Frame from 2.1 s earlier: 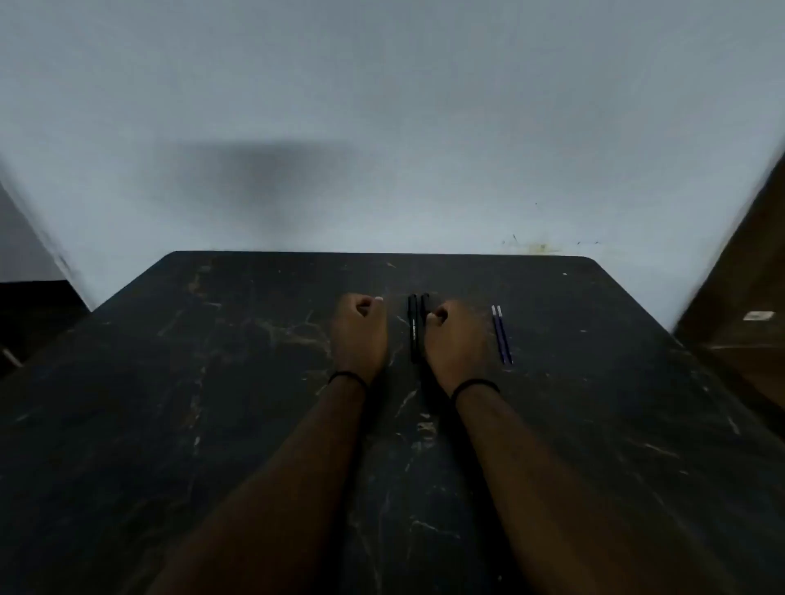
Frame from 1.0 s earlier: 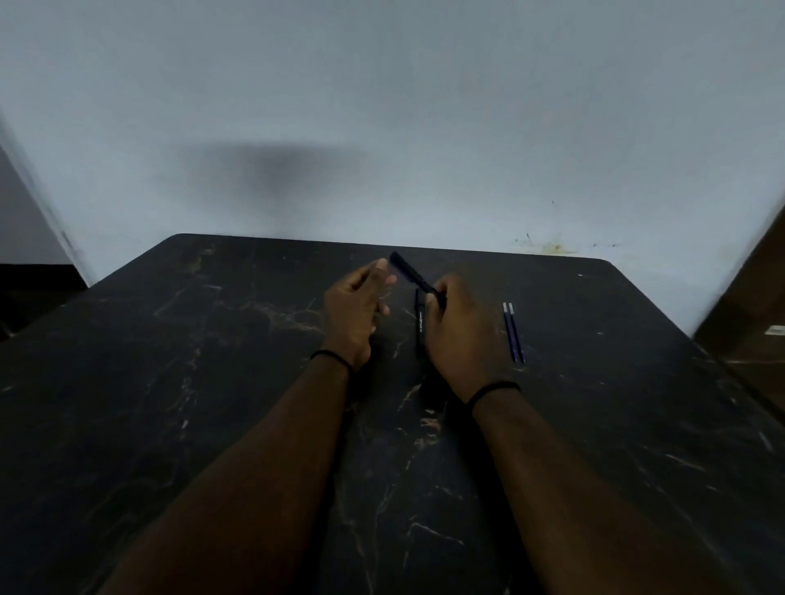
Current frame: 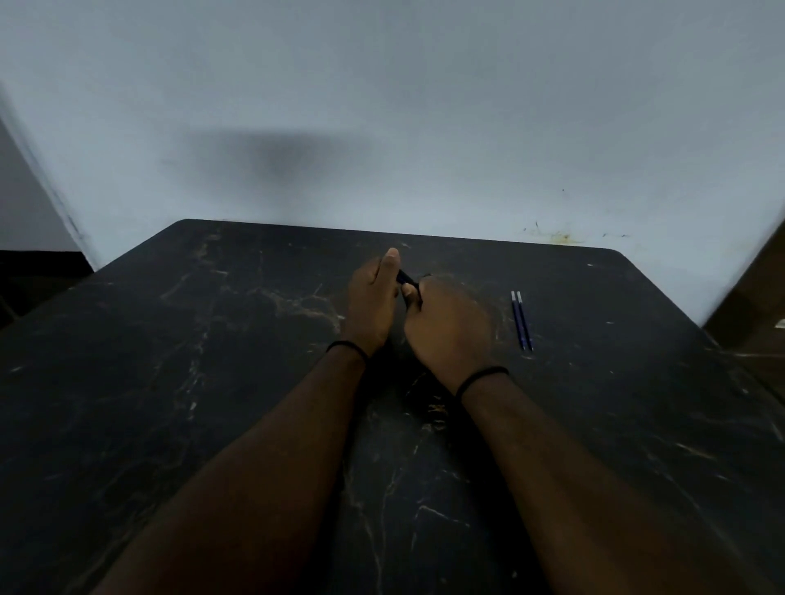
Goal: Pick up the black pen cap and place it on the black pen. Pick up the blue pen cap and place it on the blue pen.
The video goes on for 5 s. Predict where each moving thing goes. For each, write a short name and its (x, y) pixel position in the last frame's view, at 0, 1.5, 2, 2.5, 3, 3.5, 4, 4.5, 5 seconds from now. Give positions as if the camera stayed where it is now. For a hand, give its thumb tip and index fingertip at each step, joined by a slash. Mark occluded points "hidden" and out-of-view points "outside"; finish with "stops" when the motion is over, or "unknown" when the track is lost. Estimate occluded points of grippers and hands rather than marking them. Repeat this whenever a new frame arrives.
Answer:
black pen barrel: (413, 286) (425, 269) (415, 300) (405, 288) (414, 292) (414, 293) (414, 295) (416, 297) (421, 302)
blue-tipped pen grip section: hidden (415, 245) (394, 263) (386, 261) (386, 262) (386, 264) (388, 266) stops
left hand: (391, 253)/(394, 286) (391, 252)/(399, 250) (392, 262)/(417, 254) (389, 261)/(400, 264) stops
right hand: (410, 286)/(420, 305) (432, 271)/(410, 280) (411, 284)/(391, 302) (407, 284)/(403, 309) (402, 294)/(411, 291) (403, 292)/(411, 289) (400, 298)/(413, 292) (403, 301)/(415, 294) (404, 305)/(415, 302)

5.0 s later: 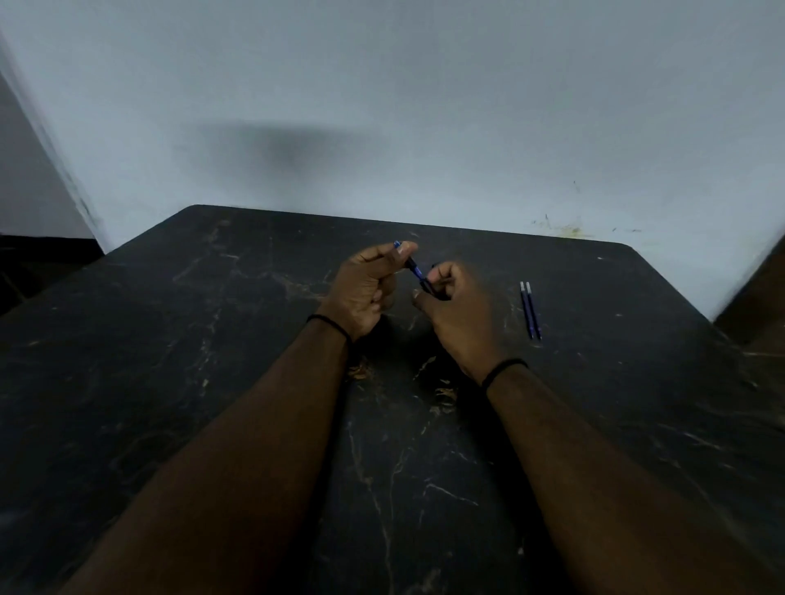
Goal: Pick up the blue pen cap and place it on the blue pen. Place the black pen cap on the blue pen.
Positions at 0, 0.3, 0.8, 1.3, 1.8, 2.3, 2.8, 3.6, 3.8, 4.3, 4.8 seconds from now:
black pen barrel: (430, 288) (445, 289) (454, 286) (461, 281) (460, 272) (445, 259) (434, 252) (427, 249) stops
blue-tipped pen grip section: (404, 253) (397, 247) (388, 276) (388, 304) stops
blue ink refill: (420, 275) (417, 268) (427, 265) (435, 253) (470, 227) (504, 207) (534, 285) (527, 284) (526, 284) (522, 283) (505, 298)
blue ink refill: (534, 310) (534, 310) (534, 310) (534, 310) (534, 310) (534, 310) (534, 310) (487, 286) (484, 287) (484, 303) (484, 303)
blue ink refill: (527, 310) (527, 310) (527, 310) (527, 310) (527, 310) (527, 310) (527, 310) (486, 287) (485, 288) (488, 303) (488, 303)
left hand: (403, 252)/(412, 252) (396, 242)/(401, 247) (395, 264)/(375, 261) (396, 255)/(389, 254) (455, 284)/(458, 278) (450, 266)/(446, 261) (437, 259)/(432, 256) stops
right hand: (414, 290)/(425, 288) (427, 276)/(425, 295) (438, 272)/(438, 290) (445, 265)/(438, 279) (466, 243)/(464, 245) (509, 206)/(500, 209) (533, 288)/(542, 304) (483, 287)/(492, 297) (480, 286)/(488, 302) (518, 284)/(524, 296) (511, 292)/(519, 303)

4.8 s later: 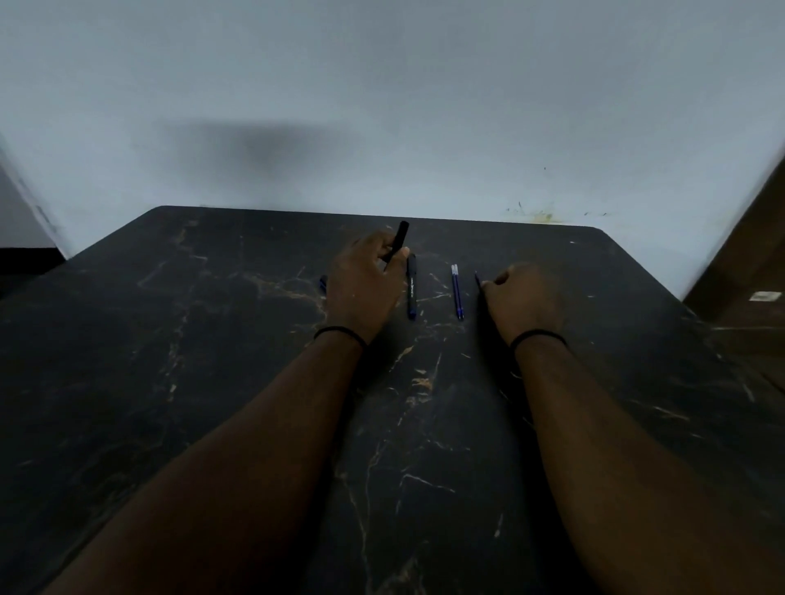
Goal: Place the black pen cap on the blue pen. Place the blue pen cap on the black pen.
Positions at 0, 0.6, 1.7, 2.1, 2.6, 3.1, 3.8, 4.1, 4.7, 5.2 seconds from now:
black pen barrel: (397, 240) (397, 240) (395, 240) (392, 241) (395, 249) (414, 248) (440, 265) (438, 270) (435, 272) (424, 272)
blue-tipped pen grip section: (362, 297) (362, 297) (362, 297) (362, 297) (362, 297) (362, 297) (362, 297) (361, 284) (360, 256) (346, 238)
blue ink refill: (480, 286) hidden hidden hidden hidden hidden hidden hidden hidden (497, 319)
blue ink refill: (459, 292) (459, 288) (464, 231) (489, 215) (462, 229) (451, 221) (456, 209) (441, 211) (429, 219) (390, 251)
left hand: (403, 247)/(399, 243) (401, 248)/(396, 244) (400, 247)/(397, 245) (395, 246)/(393, 246) (389, 252)/(392, 243) (412, 255)/(413, 247) (347, 249)/(341, 263) (360, 267)/(316, 260) (362, 247)/(348, 259) (340, 233)/(347, 237)
right hand: (485, 279)/(493, 290) (462, 270)/(472, 281) (463, 244)/(467, 262) (477, 235)/(472, 213) (469, 224)/(447, 224) (451, 224)/(434, 228) (444, 237)/(448, 243) (438, 240)/(442, 243) (429, 244)/(433, 250) (409, 263)/(414, 257)

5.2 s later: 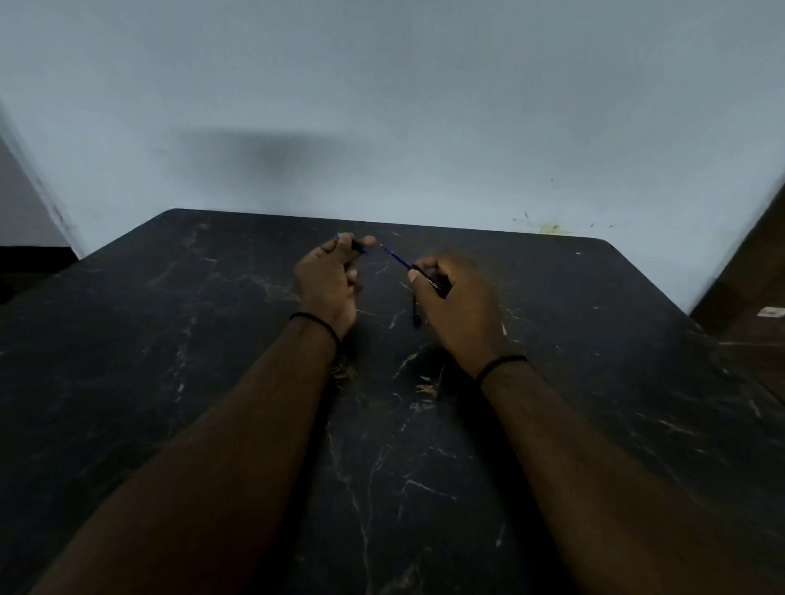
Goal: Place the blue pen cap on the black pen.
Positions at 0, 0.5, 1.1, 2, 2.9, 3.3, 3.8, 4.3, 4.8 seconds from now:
blue-tipped pen grip section: (355, 244) (364, 245) (397, 255) (393, 256) (394, 257) (394, 258) (393, 258) (393, 257) (387, 258)
left hand: (348, 239)/(355, 243) (358, 242)/(365, 247) (391, 250)/(393, 256) (389, 255)/(394, 257) (390, 256)/(395, 257) (389, 257)/(394, 257) (389, 257)/(395, 258) (390, 258)/(393, 256) (386, 254)/(388, 257)
right hand: (416, 270)/(420, 265) (414, 277)/(419, 271) (413, 274)/(418, 262) (421, 266)/(424, 285) (411, 272)/(422, 274) (419, 269)/(421, 279) (415, 278)/(424, 272) (416, 283)/(419, 281) (418, 276)/(419, 303)

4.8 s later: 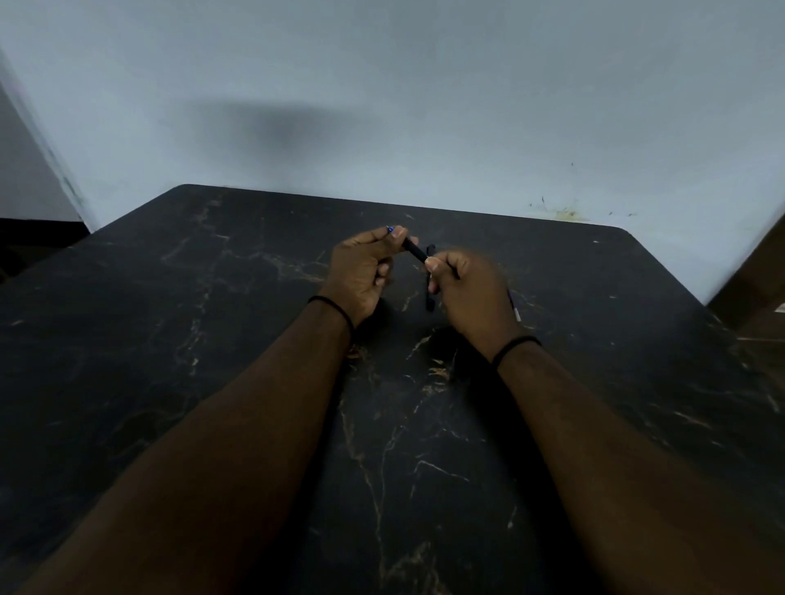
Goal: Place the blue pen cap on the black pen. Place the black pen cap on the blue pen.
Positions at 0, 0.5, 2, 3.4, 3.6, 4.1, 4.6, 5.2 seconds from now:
black pen barrel: (434, 261) (433, 252) (429, 261) (424, 263) (423, 262) (419, 260) (477, 241) (430, 265)
black pen with blue tip: (429, 285) (429, 285) (429, 285) (429, 285) (429, 285) (429, 285) (433, 264) (367, 242)
black pen cap: hidden hidden (353, 227) (393, 240) (392, 239) (394, 236) (461, 206) (427, 250)
dark pen cap: (430, 250) (430, 250) (430, 250) (430, 250) (430, 250) (430, 250) (433, 255) (368, 240)
left hand: (401, 236)/(403, 239) (378, 206)/(387, 231) (357, 214)/(357, 231) (396, 223)/(397, 247) (396, 223)/(396, 247) (398, 220)/(397, 245) (452, 266)/(424, 285) (385, 263)/(374, 271)
right hand: (433, 259)/(433, 287) (434, 253)/(435, 281) (430, 260)/(432, 277) (423, 261)/(427, 278) (422, 259)/(426, 276) (421, 258)/(425, 275) (477, 241)/(471, 254) (431, 263)/(438, 281)

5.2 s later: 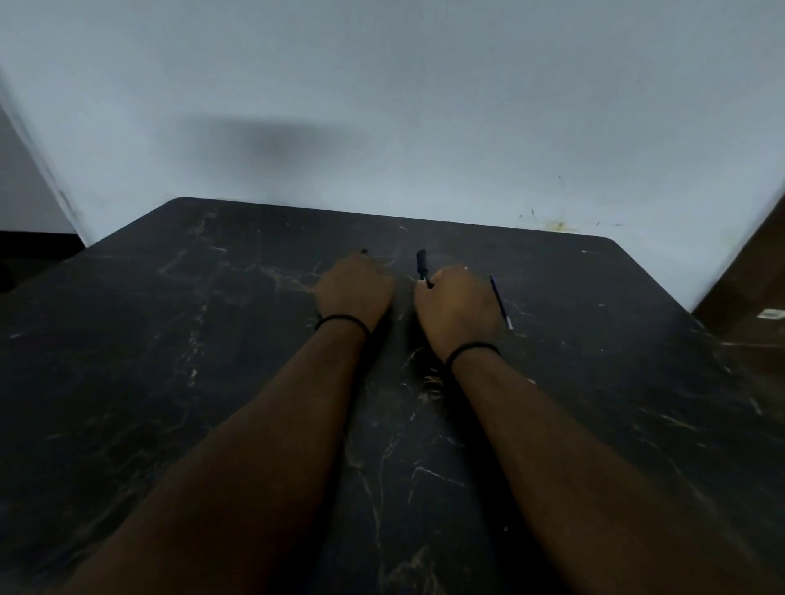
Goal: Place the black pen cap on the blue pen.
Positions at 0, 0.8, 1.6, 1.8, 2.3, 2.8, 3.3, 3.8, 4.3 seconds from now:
black pen barrel: (426, 276) (418, 301) stops
black pen with blue tip: (364, 254) (373, 248) (432, 261) (425, 261) (422, 266) (422, 271) (428, 267) (450, 245) (419, 257)
dark pen cap: (364, 252) (369, 235) (417, 248) (410, 250) (410, 255) (376, 242) hidden hidden hidden
left hand: (381, 273)/(371, 282) (384, 257)/(375, 270) (401, 226)/(405, 256) (393, 229)/(401, 261) (390, 233)/(398, 261) (347, 220)/(362, 242) (351, 267)/(339, 272) (383, 222)/(381, 250) (407, 232)/(431, 231)
right hand: (426, 274)/(433, 291) (445, 250)/(440, 262) (435, 273)/(434, 273) (428, 265)/(426, 278) (422, 265)/(425, 285) (415, 263)/(428, 294) (421, 261)/(432, 291) (446, 255)/(448, 255) (427, 252)/(406, 274)

